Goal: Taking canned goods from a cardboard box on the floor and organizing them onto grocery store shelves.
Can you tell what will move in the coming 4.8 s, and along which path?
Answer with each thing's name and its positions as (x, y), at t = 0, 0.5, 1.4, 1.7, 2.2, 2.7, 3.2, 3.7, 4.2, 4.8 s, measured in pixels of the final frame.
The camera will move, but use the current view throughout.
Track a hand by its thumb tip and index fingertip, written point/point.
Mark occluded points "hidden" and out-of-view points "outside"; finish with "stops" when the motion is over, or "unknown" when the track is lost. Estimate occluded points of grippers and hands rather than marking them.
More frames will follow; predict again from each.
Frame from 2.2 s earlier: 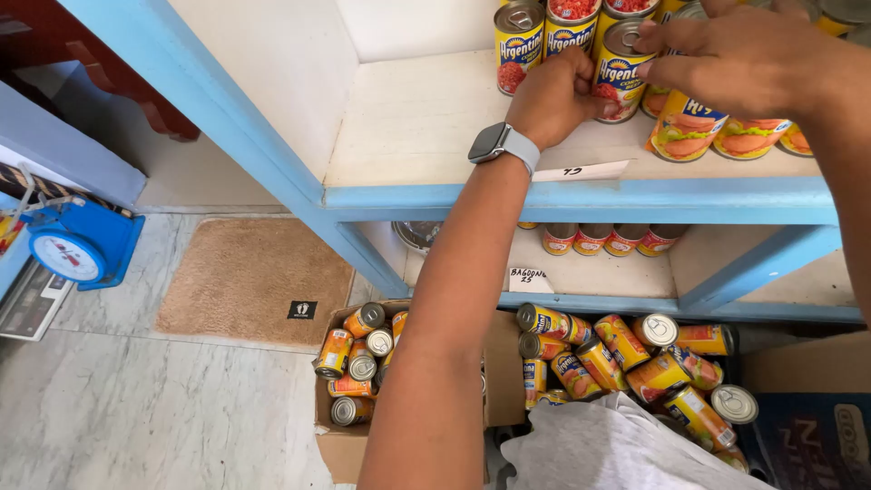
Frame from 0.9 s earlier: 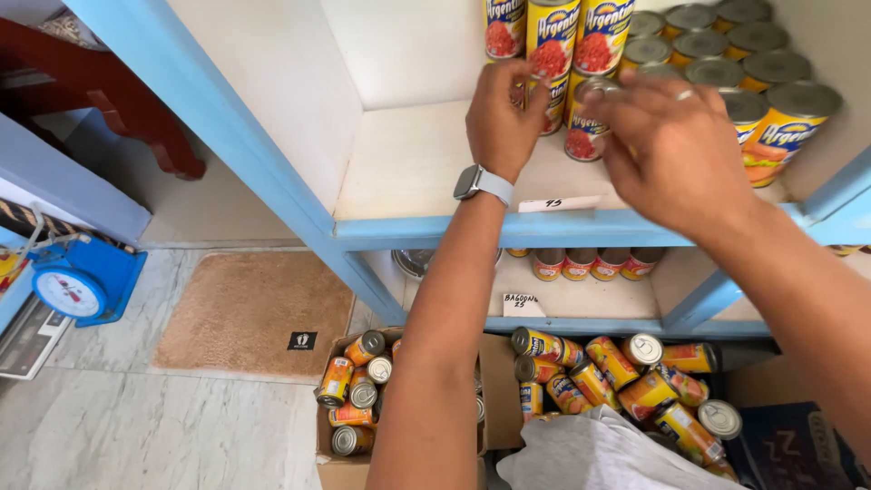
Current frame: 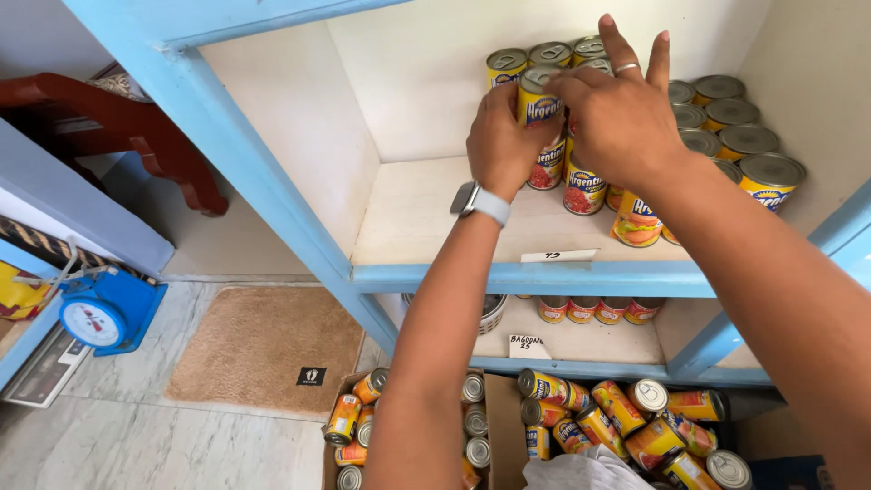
small yellow Argentina corned beef can: (540, 101) (524, 199) (529, 186) (544, 191) stops
small yellow Argentina corned beef can: (593, 71) (593, 71) (593, 71) (583, 99) (579, 87) (509, 226) (515, 237) (511, 232) (510, 222) (512, 219)
left hand: (557, 117)/(521, 93) (538, 213)/(511, 184) (545, 196)/(508, 147) (575, 116)/(558, 101) (548, 94)/(534, 74) (480, 203)/(479, 188) (490, 225)/(482, 202) (497, 240)/(484, 213) (504, 234)/(488, 203) (508, 240)/(490, 202)
right hand: (583, 124)/(550, 80) (562, 208)/(524, 183) (582, 191)/(547, 164) (607, 111)/(609, 74) (597, 139)/(577, 75) (525, 241)/(513, 185) (533, 235)/(517, 200) (534, 239)/(521, 209) (530, 238)/(524, 206) (521, 227)/(519, 202)

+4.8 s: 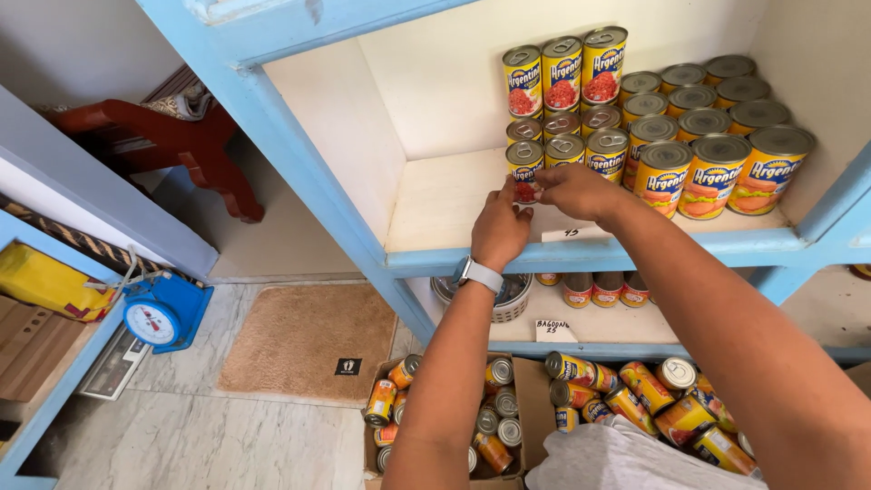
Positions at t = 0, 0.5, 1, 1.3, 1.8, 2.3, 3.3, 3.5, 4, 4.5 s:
small can with silver end: hidden hidden (455, 428) (455, 428) (455, 428) (455, 428) (455, 428) (455, 428) (446, 434) (478, 406)
left hand: (528, 211)/(509, 176) (519, 225)/(515, 208) (535, 461)/(536, 449) (553, 420)/(554, 411) (599, 413)/(587, 382) (620, 403)/(583, 383) (479, 397)/(478, 391) (458, 436)/(446, 420) (464, 448)/(441, 428) (501, 415)/(473, 399)
right hand: (539, 197)/(537, 176) (615, 276)/(597, 253) (598, 414)/(585, 406) (620, 414)/(613, 410) (639, 395)/(637, 381) (629, 399)/(620, 386) (595, 391)/(590, 380) (550, 388)/(541, 375) (507, 423)/(497, 414) (494, 439)/(498, 407)

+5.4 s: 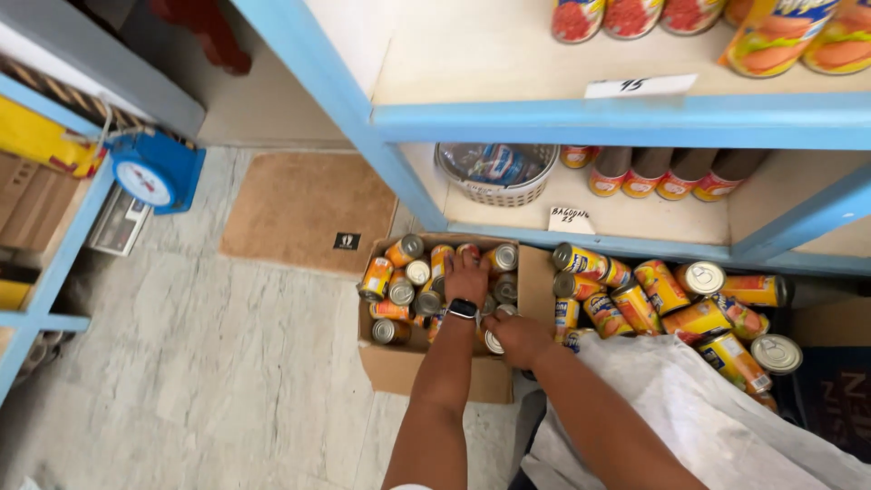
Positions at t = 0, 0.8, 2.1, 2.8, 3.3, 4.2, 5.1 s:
small yellow Argentina corned beef can: (468, 257) (484, 318) outside (709, 39) (725, 46) (745, 29) (712, 55)
left hand: (482, 269)/(482, 256) (487, 317)/(469, 296) (727, 4)/outside (723, 60)/outside (706, 48)/(715, 23) (720, 28)/(736, 7) (635, 226)/(663, 187)
right hand: (508, 353)/(488, 329) (484, 325)/(485, 291) (790, 28)/outside (716, 108)/(740, 35) (720, 115)/(717, 73) (738, 109)/(735, 60) (708, 233)/(682, 187)

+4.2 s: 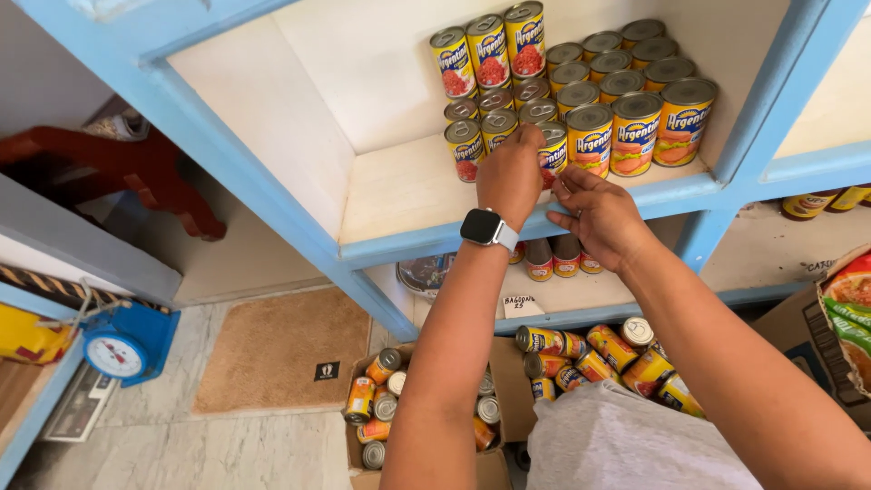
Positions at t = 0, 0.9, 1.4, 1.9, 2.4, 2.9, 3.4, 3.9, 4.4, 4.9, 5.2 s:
small yellow Argentina corned beef can: (550, 154) (523, 168) stops
small yellow Argentina corned beef can: (645, 372) (645, 372) (645, 372) (645, 372) (645, 372) (645, 372) (622, 348) (618, 353) (612, 342) (592, 301) (570, 266)
left hand: (537, 155)/(539, 144) (524, 278)/(528, 248) (432, 411)/(430, 394) (439, 403)/(433, 398) (485, 372)/(482, 360) (617, 345)/(622, 338) (619, 357)/(609, 338) (629, 368)/(605, 337) (619, 358)/(604, 329) (599, 327)/(585, 280) (576, 296)/(568, 237)
right hand: (568, 196)/(560, 169) (571, 273)/(550, 248) (476, 371)/(471, 361) (492, 382)/(493, 372) (514, 374)/(524, 358) (660, 334)/(667, 332) (629, 345)/(631, 351) (637, 361)/(624, 350) (636, 352)/(622, 332) (617, 319)/(607, 294) (598, 286)/(589, 253)

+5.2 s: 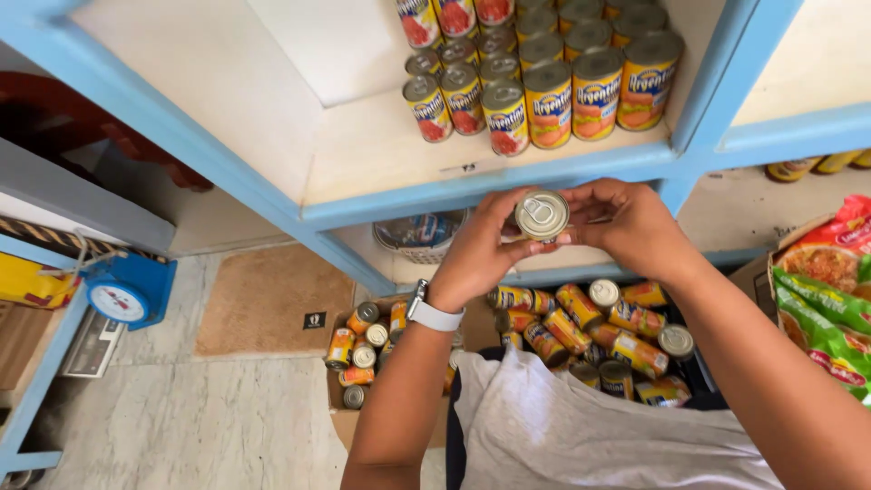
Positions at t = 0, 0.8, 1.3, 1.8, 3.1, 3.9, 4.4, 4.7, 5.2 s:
small yellow Argentina corned beef can: (542, 218) (437, 96) (442, 121) (442, 124) (455, 133) stops
left hand: (540, 249)/(535, 187) (440, 125)/(428, 65) (445, 139)/(433, 97) (437, 134)/(427, 107) (446, 202)/(438, 173) (475, 396)/(456, 381) outside (520, 414)/(525, 406) (641, 304)/(643, 302)
right hand: (566, 239)/(560, 204) (452, 111)/(453, 70) (450, 119)/(442, 105) (448, 123)/(442, 110) (571, 242)/(560, 215) (729, 366)/(743, 374) (692, 352)/(698, 341) (648, 269)/(658, 260) (691, 282)/(682, 278)

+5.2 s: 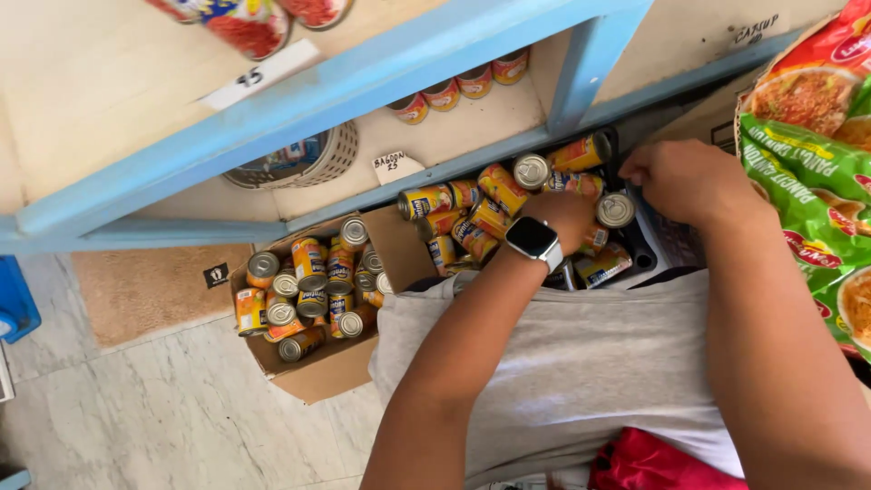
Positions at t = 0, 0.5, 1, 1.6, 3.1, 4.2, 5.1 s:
small yellow Argentina corned beef can: (615, 211) (596, 201) (577, 190) (527, 218) (181, 137) (202, 61) (210, 42)
left hand: (582, 208)/(583, 203) (628, 217)/(627, 176) (586, 204)/(563, 172) (524, 234)/(513, 203) (188, 180)/(114, 124) (213, 99)/(134, 44) (217, 83)/(146, 32)
right hand: (639, 177)/(628, 170) (622, 179)/(610, 183) (598, 230)/(586, 184) (533, 246)/(524, 222) (182, 183)/(102, 142) (197, 65)/(139, 51) (237, 63)/(152, 27)

